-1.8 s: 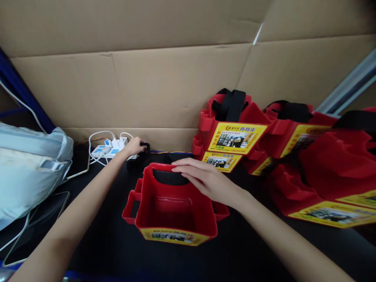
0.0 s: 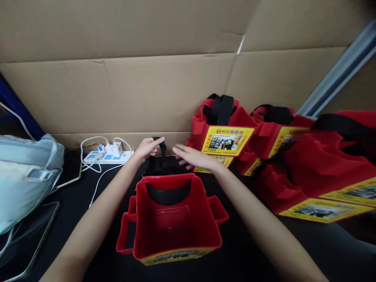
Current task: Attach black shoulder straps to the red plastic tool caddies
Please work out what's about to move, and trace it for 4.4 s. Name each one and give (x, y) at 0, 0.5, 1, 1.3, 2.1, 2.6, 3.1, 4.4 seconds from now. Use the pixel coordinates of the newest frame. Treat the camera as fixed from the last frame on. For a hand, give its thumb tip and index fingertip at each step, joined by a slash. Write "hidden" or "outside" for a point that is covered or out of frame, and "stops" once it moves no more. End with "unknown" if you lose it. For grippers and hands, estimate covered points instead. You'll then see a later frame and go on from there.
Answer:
black shoulder strap with metal rings: (160, 157) (160, 154) (165, 159) (164, 158) (161, 164) (154, 153) (155, 143) (133, 160)
left hand: (166, 137)/(155, 144) (147, 137)/(149, 137) (168, 150)/(167, 152) (165, 165)/(164, 163) (156, 171)/(155, 167) (133, 126)/(134, 124) (146, 136)/(149, 118) (128, 119)/(128, 119)
right hand: (172, 147)/(172, 143) (176, 163)/(175, 165) (165, 137)/(159, 148) (165, 146)/(163, 140) (164, 157)/(165, 153) (188, 143)/(171, 138) (164, 139)/(163, 133) (171, 136)/(166, 128)

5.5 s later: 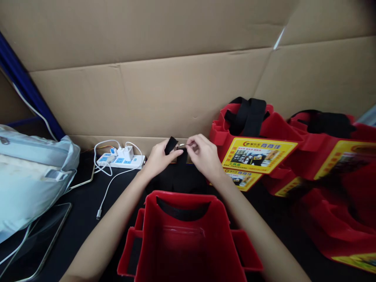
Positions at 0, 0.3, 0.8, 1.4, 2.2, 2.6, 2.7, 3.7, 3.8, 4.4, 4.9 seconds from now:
black shoulder strap with metal rings: (177, 163) (178, 163) (156, 160) (164, 160) (172, 161) (157, 165) (158, 165) (172, 161) (172, 160) (174, 160) (175, 165)
left hand: (182, 151)/(176, 151) (183, 156)/(176, 161) (139, 127)/(141, 129) (163, 147)/(159, 145) (164, 140)/(166, 142) (140, 133)/(140, 135) unknown
right hand: (188, 146)/(187, 146) (187, 140)/(188, 139) (183, 192)/(167, 170) (176, 161)/(177, 168) (182, 167)/(188, 177) (192, 178)/(197, 177) (183, 172)/(181, 165) (179, 150)/(174, 152) (180, 149)/(178, 150) (184, 148)/(185, 146) (188, 148)/(187, 144)

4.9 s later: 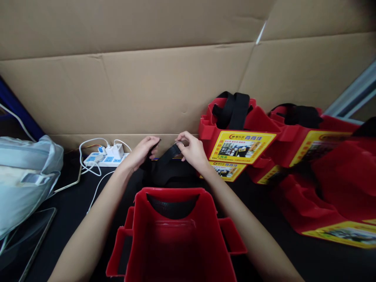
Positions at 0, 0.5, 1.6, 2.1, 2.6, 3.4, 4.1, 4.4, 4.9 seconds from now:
black shoulder strap with metal rings: (166, 161) (151, 171) (167, 160) (167, 160) (167, 156) (166, 155) (167, 158) (169, 148) (164, 165)
left hand: (159, 137)/(158, 140) (121, 123)/(119, 118) (169, 147)/(170, 146) (167, 147)/(169, 148) (165, 151)/(168, 150) (163, 151)/(166, 149) (163, 155)/(167, 154) (156, 154)/(160, 155) (166, 151)/(164, 154)
right hand: (178, 143)/(177, 139) (176, 144)/(179, 144) (169, 146)/(172, 141) (169, 144)/(174, 145) (171, 147)/(171, 146) (173, 143)/(168, 144) (172, 149)/(169, 147) (192, 132)/(187, 129) (167, 159)/(162, 157)

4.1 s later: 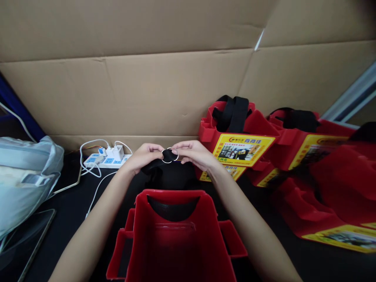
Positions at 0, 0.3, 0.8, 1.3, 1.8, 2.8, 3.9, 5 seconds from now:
black shoulder strap with metal rings: (168, 160) (170, 150) (165, 167) (168, 166) (169, 168) (169, 163) (174, 157) (170, 159)
left hand: (164, 157)/(168, 156) (156, 156)/(161, 157) (167, 153)/(165, 156) (163, 154)/(162, 157) (169, 161)/(167, 162) (166, 159)/(170, 156) (172, 151)/(173, 149) (165, 153)/(164, 148)
right hand: (173, 151)/(170, 149) (193, 134)/(188, 131) (168, 161)/(163, 159) (173, 147)/(162, 147) (175, 160)/(171, 160) (173, 159)/(178, 162) (177, 148)/(178, 148) (172, 158)/(169, 149)

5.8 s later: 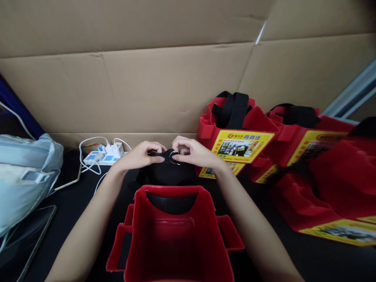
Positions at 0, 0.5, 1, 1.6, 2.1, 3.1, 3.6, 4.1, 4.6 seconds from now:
red plastic tool caddy with yellow label: (175, 234) (175, 234) (175, 234) (175, 234) (175, 234) (175, 234) (175, 234) (174, 245) (237, 194)
black shoulder strap with metal rings: (167, 161) (168, 154) (166, 155) (177, 142) (183, 200) (174, 192) (172, 219) (245, 169) (245, 169)
left hand: (165, 159)/(158, 160) (170, 157)/(167, 151) (167, 149)/(171, 158) (168, 157)/(165, 159) (185, 197)/(204, 195) (167, 181)/(167, 182) (165, 213)/(173, 211) (138, 252)/(142, 206) (207, 187)/(202, 161)
right hand: (174, 156)/(178, 153) (177, 140)/(177, 139) (173, 145)/(172, 141) (193, 125)/(193, 119) (191, 245)/(171, 245) (185, 188)/(179, 175) (185, 212)/(176, 209) outside (266, 221)/(247, 203)

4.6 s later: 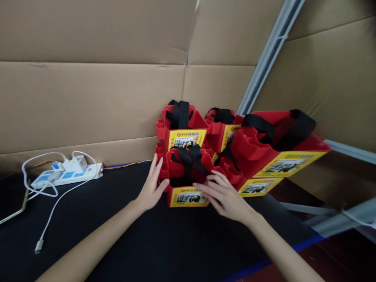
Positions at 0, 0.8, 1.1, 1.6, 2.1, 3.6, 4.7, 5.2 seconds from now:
red plastic tool caddy with yellow label: (188, 179) (193, 174) (193, 174) (193, 174) (193, 174) (129, 194) (121, 199) (121, 199)
black shoulder strap with metal rings: (189, 159) (189, 159) (189, 159) (189, 159) (189, 159) (134, 165) (110, 157) (130, 175)
left hand: (165, 178)/(160, 158) (162, 171)/(157, 159) (140, 212)/(144, 194) (129, 221)/(138, 203) (129, 222)/(138, 205) (126, 188)/(124, 183) unknown
right hand: (206, 193)/(193, 184) (206, 190)/(199, 181) (159, 221)/(146, 206) (150, 215)/(141, 203) (152, 215)/(141, 206) (129, 166)/(140, 172) (124, 175)/(122, 177) (124, 181)/(120, 168)

